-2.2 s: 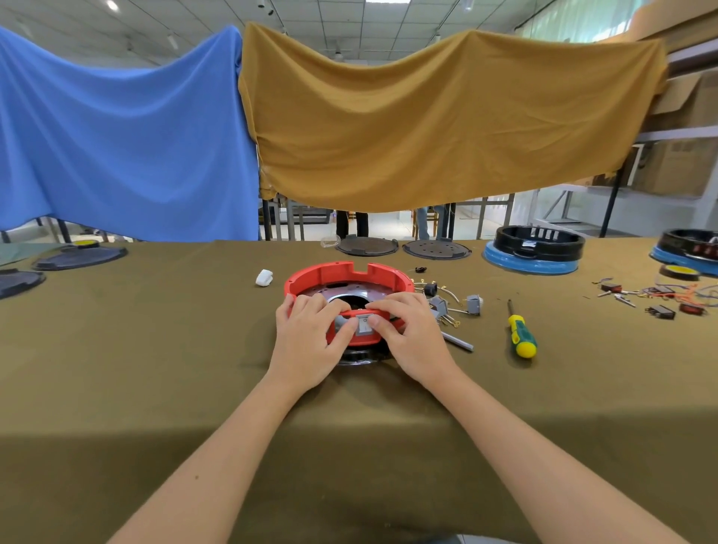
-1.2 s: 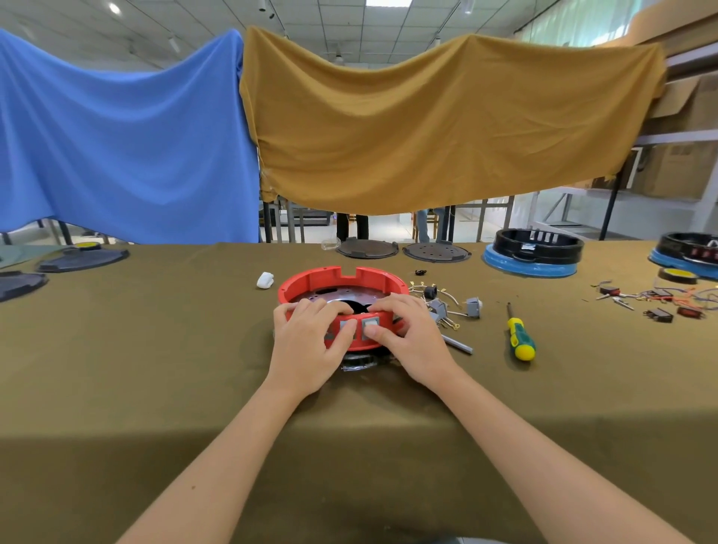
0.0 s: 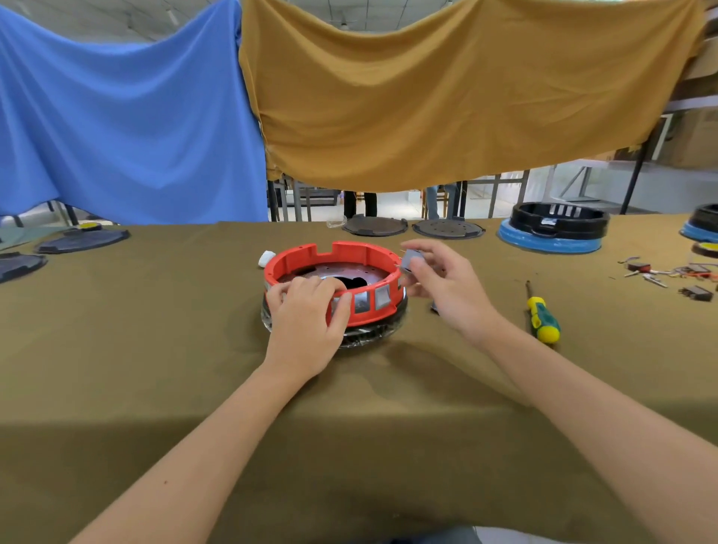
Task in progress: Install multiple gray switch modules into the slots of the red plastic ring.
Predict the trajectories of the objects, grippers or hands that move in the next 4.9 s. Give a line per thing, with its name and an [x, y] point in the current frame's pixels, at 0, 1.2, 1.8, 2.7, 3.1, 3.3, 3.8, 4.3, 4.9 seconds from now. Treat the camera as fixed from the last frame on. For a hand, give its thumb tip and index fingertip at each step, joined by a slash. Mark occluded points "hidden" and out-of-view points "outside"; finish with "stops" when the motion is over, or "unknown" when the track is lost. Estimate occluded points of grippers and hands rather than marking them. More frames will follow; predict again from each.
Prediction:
gray switch module: [412, 261] [393, 303] [387, 300] [382, 305] [386, 306] [384, 306] [379, 311] stops
left hand: [345, 294]/[345, 298] [386, 315]/[376, 296] [346, 287]/[353, 288] [368, 297]/[366, 291] [378, 302]/[370, 292] [377, 303]/[370, 293] [372, 301]/[367, 296] stops
right hand: [414, 261]/[403, 249] [403, 280]/[384, 301] [389, 302]/[387, 294] [373, 314]/[386, 298] [371, 317]/[386, 299] [377, 311]/[385, 297] [388, 302]/[381, 280] [390, 295]/[380, 283] [388, 292]/[381, 282]

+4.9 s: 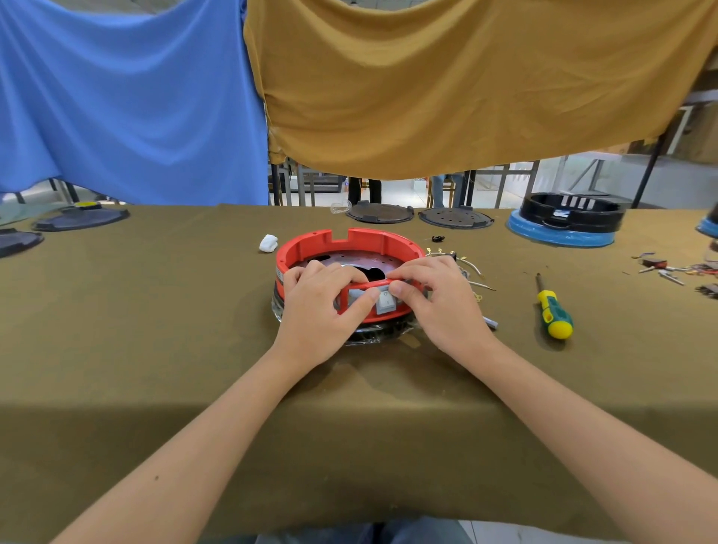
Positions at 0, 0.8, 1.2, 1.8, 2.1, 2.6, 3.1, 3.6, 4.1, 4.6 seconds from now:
red plastic ring on metal base: [349, 277] [350, 278] [351, 279] [350, 278] [350, 278] [351, 277] [327, 276] stops
gray switch module: hidden hidden hidden [404, 291] [404, 291] [401, 293] [394, 279] [399, 275] hidden hidden
gray switch module: [385, 299] [384, 300] [382, 299] [381, 299] [381, 299] [381, 298] [380, 287] [385, 283] [382, 285] hidden
gray switch module: [460, 277] [460, 277] [460, 277] [460, 277] [460, 277] [460, 277] [458, 278] [453, 259] [400, 267] [384, 283]
left hand: [375, 284]/[371, 282] [372, 285]/[371, 285] [371, 292]/[368, 286] [372, 299]/[370, 276] [373, 290]/[370, 286] [364, 283]/[365, 282] [345, 286]/[358, 275] [344, 285]/[358, 279] [362, 288]/[361, 273] [377, 288]/[372, 275]
right hand: [393, 280]/[387, 270] [390, 281]/[389, 272] [394, 283]/[385, 273] [386, 294]/[383, 278] [381, 291]/[386, 278] [400, 270]/[390, 264] [473, 289]/[446, 269] [465, 251]/[452, 242] [408, 260]/[385, 260] [393, 275]/[378, 273]

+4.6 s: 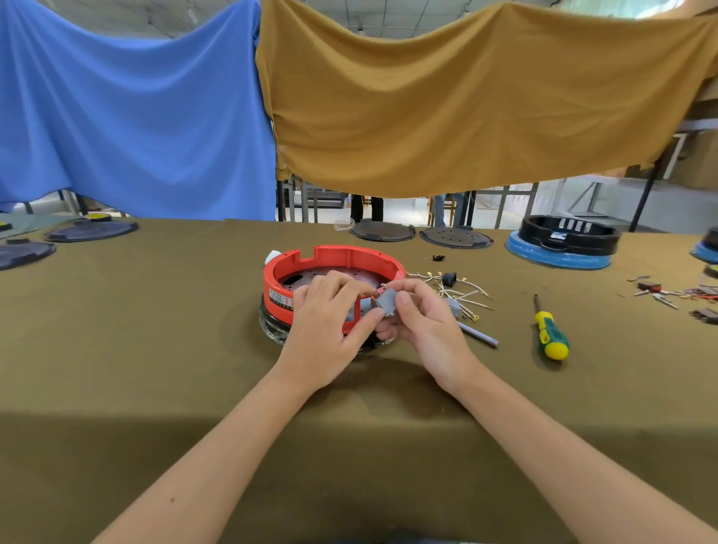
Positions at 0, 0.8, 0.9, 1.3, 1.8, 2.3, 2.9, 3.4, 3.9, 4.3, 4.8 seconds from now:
red plastic ring on metal base: [333, 294] [333, 294] [333, 295] [333, 293] [332, 293] [336, 294] [339, 295] [346, 296] stops
gray switch module: [387, 302] [385, 300] [387, 300] [381, 306] [371, 307] [373, 312] stops
left hand: [380, 307]/[375, 294] [373, 312]/[374, 289] [367, 307]/[374, 287] [350, 297]/[356, 296] [350, 297]/[356, 296] [359, 304]/[359, 299] [364, 304]/[360, 300] [360, 303]/[359, 303] [361, 316]/[363, 298] [362, 306]/[364, 292] [364, 304]/[364, 300]
right hand: [395, 294]/[381, 291] [371, 315]/[376, 293] [376, 309]/[377, 289] [375, 316]/[372, 291] [374, 314]/[371, 277] [370, 319]/[371, 296] [382, 305]/[375, 284] [377, 304]/[378, 295] [382, 319]/[376, 294] [382, 302]/[375, 297] [383, 304]/[377, 295]

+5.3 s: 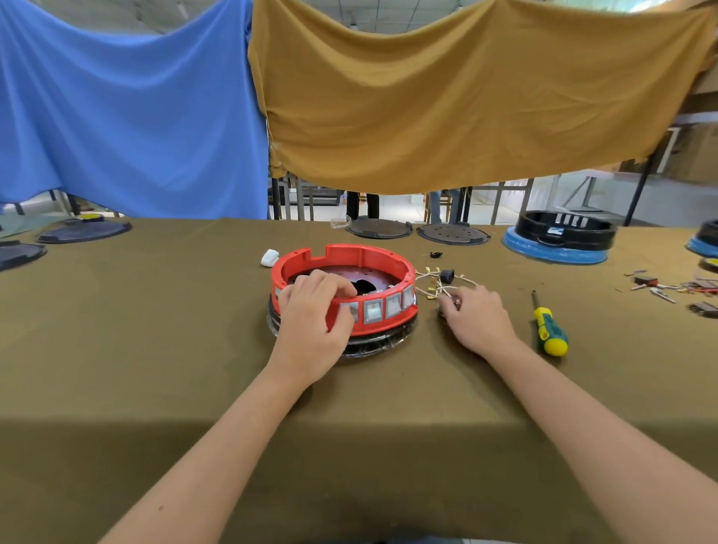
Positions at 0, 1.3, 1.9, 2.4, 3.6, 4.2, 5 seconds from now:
gray switch module: [451, 299] [381, 294] [375, 296] [381, 297] [376, 295] [380, 294] [368, 309]
left hand: [344, 307]/[354, 297] [347, 299]/[355, 289] [367, 310]/[363, 291] [365, 306]/[366, 288] [370, 302]/[368, 295] [350, 288]/[352, 278] [343, 289]/[350, 288]
right hand: [445, 293]/[449, 292] [385, 296]/[378, 277] [378, 308]/[376, 279] [379, 309]/[383, 285] [372, 310]/[379, 285] [388, 300]/[383, 282] [384, 306]/[374, 297]

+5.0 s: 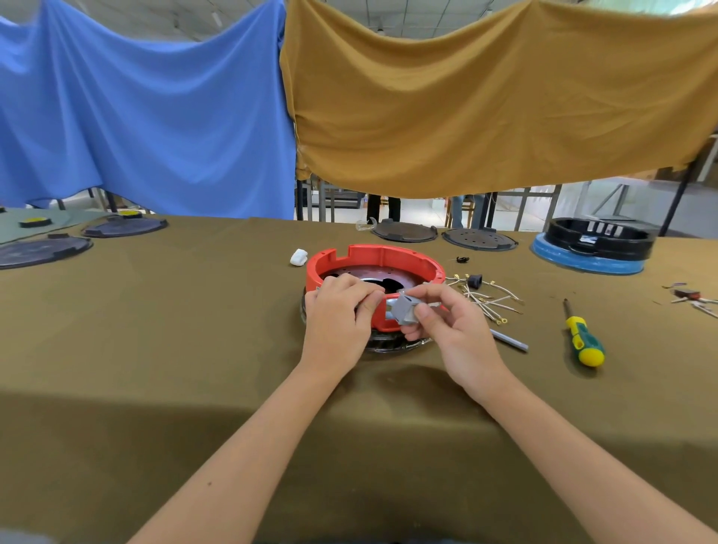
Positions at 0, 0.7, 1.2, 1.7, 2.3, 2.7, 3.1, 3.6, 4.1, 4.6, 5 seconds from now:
red plastic ring on metal base: [375, 293] [374, 292] [377, 294] [380, 295] [381, 293] [381, 293] [380, 294] [386, 295] [382, 294] [394, 295] [395, 296]
gray switch module: hidden hidden hidden hidden hidden hidden hidden hidden [426, 308] [419, 317] [408, 317]
gray switch module: hidden hidden hidden hidden hidden [424, 307] [422, 309] [413, 312] [404, 314] [394, 317] [386, 317]
gray switch module: [404, 310] [401, 314] [405, 314] [405, 314] [401, 314] [402, 313] [400, 314] [401, 315] [383, 314] [369, 312] [362, 310]
left hand: [376, 290]/[382, 288] [374, 289]/[382, 287] [384, 299]/[390, 289] [395, 302]/[393, 292] [391, 299]/[392, 297] [392, 313]/[394, 294] [387, 318]/[389, 296] [394, 304]/[392, 302] [380, 300]/[376, 296] [391, 301]/[389, 298] [388, 299]/[388, 294]
right hand: [416, 307]/[407, 298] [415, 315]/[413, 308] [413, 308]/[412, 302] [411, 306]/[413, 284] [406, 298]/[404, 286] [408, 307]/[402, 288] [413, 318]/[404, 290] [411, 301]/[405, 292] [422, 298]/[413, 276] [420, 299]/[416, 282] [420, 297]/[416, 288]

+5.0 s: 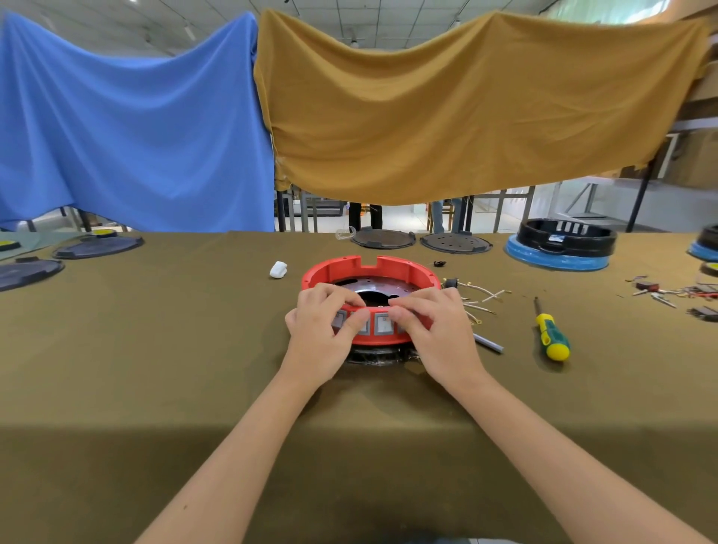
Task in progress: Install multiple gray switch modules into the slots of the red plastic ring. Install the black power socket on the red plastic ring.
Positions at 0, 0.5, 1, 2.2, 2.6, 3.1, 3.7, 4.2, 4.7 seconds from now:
red plastic ring on metal base: [370, 304] [369, 303] [370, 307] [372, 344] [374, 336] stops
gray switch module: [410, 316] [406, 320] [406, 325] [430, 371] [425, 363] [423, 362] stops
gray switch module: [384, 324] [384, 323] [384, 330] [404, 383] [399, 372] [397, 371] stops
gray switch module: [362, 325] [359, 323] [359, 331] [373, 388] [369, 375] [366, 373] stops
gray switch module: [339, 320] [335, 318] [336, 328] [341, 384] [339, 370] [337, 369] stops
black power socket: [451, 284] [451, 285] [450, 285] [371, 247] [376, 246] [370, 251] [365, 262] stops
left hand: [364, 308]/[363, 303] [353, 296]/[359, 295] [315, 283]/[322, 263] [330, 282]/[337, 278] [348, 264]/[353, 269] [356, 263]/[356, 259] [360, 255]/[357, 258] [349, 255]/[361, 250] [341, 256]/[358, 256]
right hand: [394, 304]/[391, 295] [429, 277]/[419, 272] [453, 291]/[444, 277] [371, 239]/[357, 248] [371, 241]/[365, 240] [375, 249]/[363, 244] [371, 268]/[369, 255] [374, 256]/[375, 253] [375, 258]/[373, 258]

